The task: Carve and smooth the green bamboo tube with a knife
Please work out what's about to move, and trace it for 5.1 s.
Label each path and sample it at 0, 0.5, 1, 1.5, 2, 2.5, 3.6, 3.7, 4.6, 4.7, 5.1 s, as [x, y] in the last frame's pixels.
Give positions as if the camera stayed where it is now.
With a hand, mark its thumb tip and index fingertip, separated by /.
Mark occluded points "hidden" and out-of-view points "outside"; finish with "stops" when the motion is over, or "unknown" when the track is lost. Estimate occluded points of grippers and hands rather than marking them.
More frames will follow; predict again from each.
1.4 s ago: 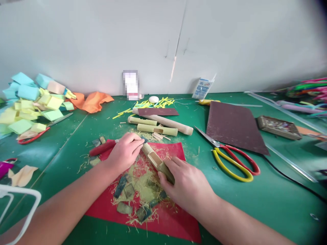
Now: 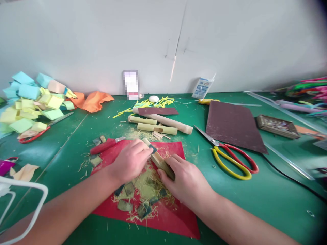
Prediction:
small dark sandpaper piece: [153, 148] [153, 149] [146, 140] [146, 142] [146, 138] [151, 143] [160, 155] [158, 152] [146, 135] [158, 154] [149, 140]
left hand: [147, 149]/[152, 146] [147, 148]/[152, 146] [143, 143]/[147, 141] [145, 147]/[149, 145] [143, 142]/[148, 138] [150, 147]/[154, 146] [152, 152]/[157, 150] [153, 153]/[158, 151] [149, 147]/[153, 146] [152, 151]/[158, 150] [149, 148]/[153, 147]

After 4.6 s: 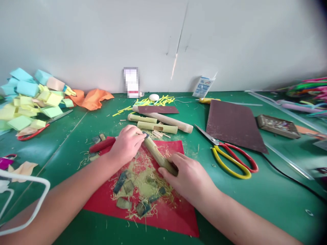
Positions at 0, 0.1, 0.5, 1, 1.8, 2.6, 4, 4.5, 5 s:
small dark sandpaper piece: [146, 135] [158, 153] [148, 140] [158, 153] [154, 150] [154, 150] [152, 147] [151, 146] [151, 144]
left hand: [149, 146]/[152, 146] [152, 151]/[157, 150] [148, 148]/[153, 146] [151, 152]/[157, 150] [150, 148]/[153, 147] [151, 151]/[156, 148] [148, 146]/[151, 146] [146, 145]/[151, 145] [149, 149]/[154, 146]

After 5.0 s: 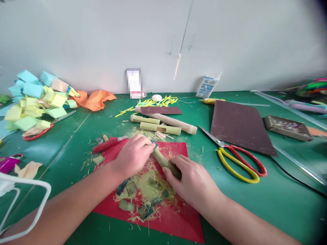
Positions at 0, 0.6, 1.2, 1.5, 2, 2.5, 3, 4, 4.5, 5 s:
small dark sandpaper piece: [155, 145] [143, 139] [141, 134] [141, 134] [146, 138] [146, 137] [146, 137] [143, 135] [141, 136] [140, 134]
left hand: [152, 150]/[157, 147] [145, 142]/[147, 144] [138, 133]/[140, 131] [137, 133]/[140, 132] [142, 142]/[149, 137] [144, 142]/[149, 137] [143, 141]/[150, 136] [141, 138]/[147, 133] [139, 138]/[144, 135] [137, 136]/[142, 132]
right hand: [168, 168]/[175, 173] [167, 169]/[174, 174] [169, 166]/[169, 163] [169, 165]/[168, 162] [170, 166]/[169, 164] [167, 168]/[167, 161] stops

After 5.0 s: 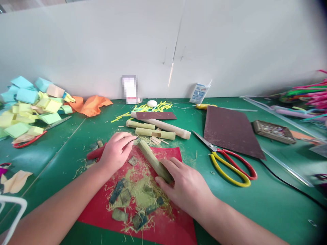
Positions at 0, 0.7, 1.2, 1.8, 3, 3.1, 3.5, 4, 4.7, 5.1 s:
small dark sandpaper piece: [135, 140] [136, 142] [140, 143] [144, 144] [141, 141] [140, 142] [146, 145] [146, 145] [145, 145] [136, 140]
left hand: [132, 142]/[137, 137] [133, 143]/[139, 139] [136, 148]/[144, 144] [144, 152]/[152, 149] [138, 142]/[138, 138] [138, 143]/[140, 140] [143, 150]/[148, 144] [144, 151]/[148, 145] [141, 151]/[146, 148] [132, 136]/[132, 138]

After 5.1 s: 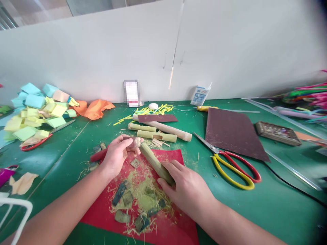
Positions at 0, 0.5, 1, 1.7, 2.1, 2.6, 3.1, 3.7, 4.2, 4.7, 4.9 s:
small dark sandpaper piece: [138, 142] [137, 145] [136, 145] [144, 153] [142, 155] [142, 154] [143, 152] [146, 149] [149, 149] [156, 159] [152, 155]
left hand: [134, 139]/[133, 141] [133, 141]/[132, 144] [137, 143]/[135, 140] [143, 154]/[147, 153] [146, 157]/[149, 152] [145, 156]/[150, 150] [146, 154]/[149, 147] [146, 155]/[148, 151] [150, 157]/[153, 156] [153, 162]/[156, 163] [152, 164]/[156, 159]

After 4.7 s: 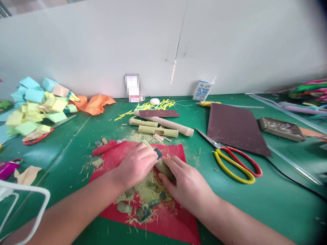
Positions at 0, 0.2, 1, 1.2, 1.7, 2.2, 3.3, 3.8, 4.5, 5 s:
small dark sandpaper piece: [157, 153] [153, 149] [156, 154] [152, 143] [150, 144] [160, 154] [143, 139] [144, 140] [158, 155] [147, 142]
left hand: [154, 156]/[157, 157] [153, 158]/[157, 153] [151, 157]/[157, 154] [150, 153]/[155, 151] [151, 154]/[155, 152] [152, 156]/[157, 155] [144, 148]/[148, 146] [146, 153]/[152, 151] [151, 157]/[157, 155] [143, 145]/[148, 144]
right hand: [164, 172]/[160, 166] [163, 171]/[160, 164] [163, 170]/[161, 164] [164, 171]/[162, 165] [163, 170]/[163, 166] [163, 171]/[167, 171] [163, 172]/[168, 172] [163, 170]/[167, 171] [163, 171]/[169, 173] [164, 174]/[171, 173]

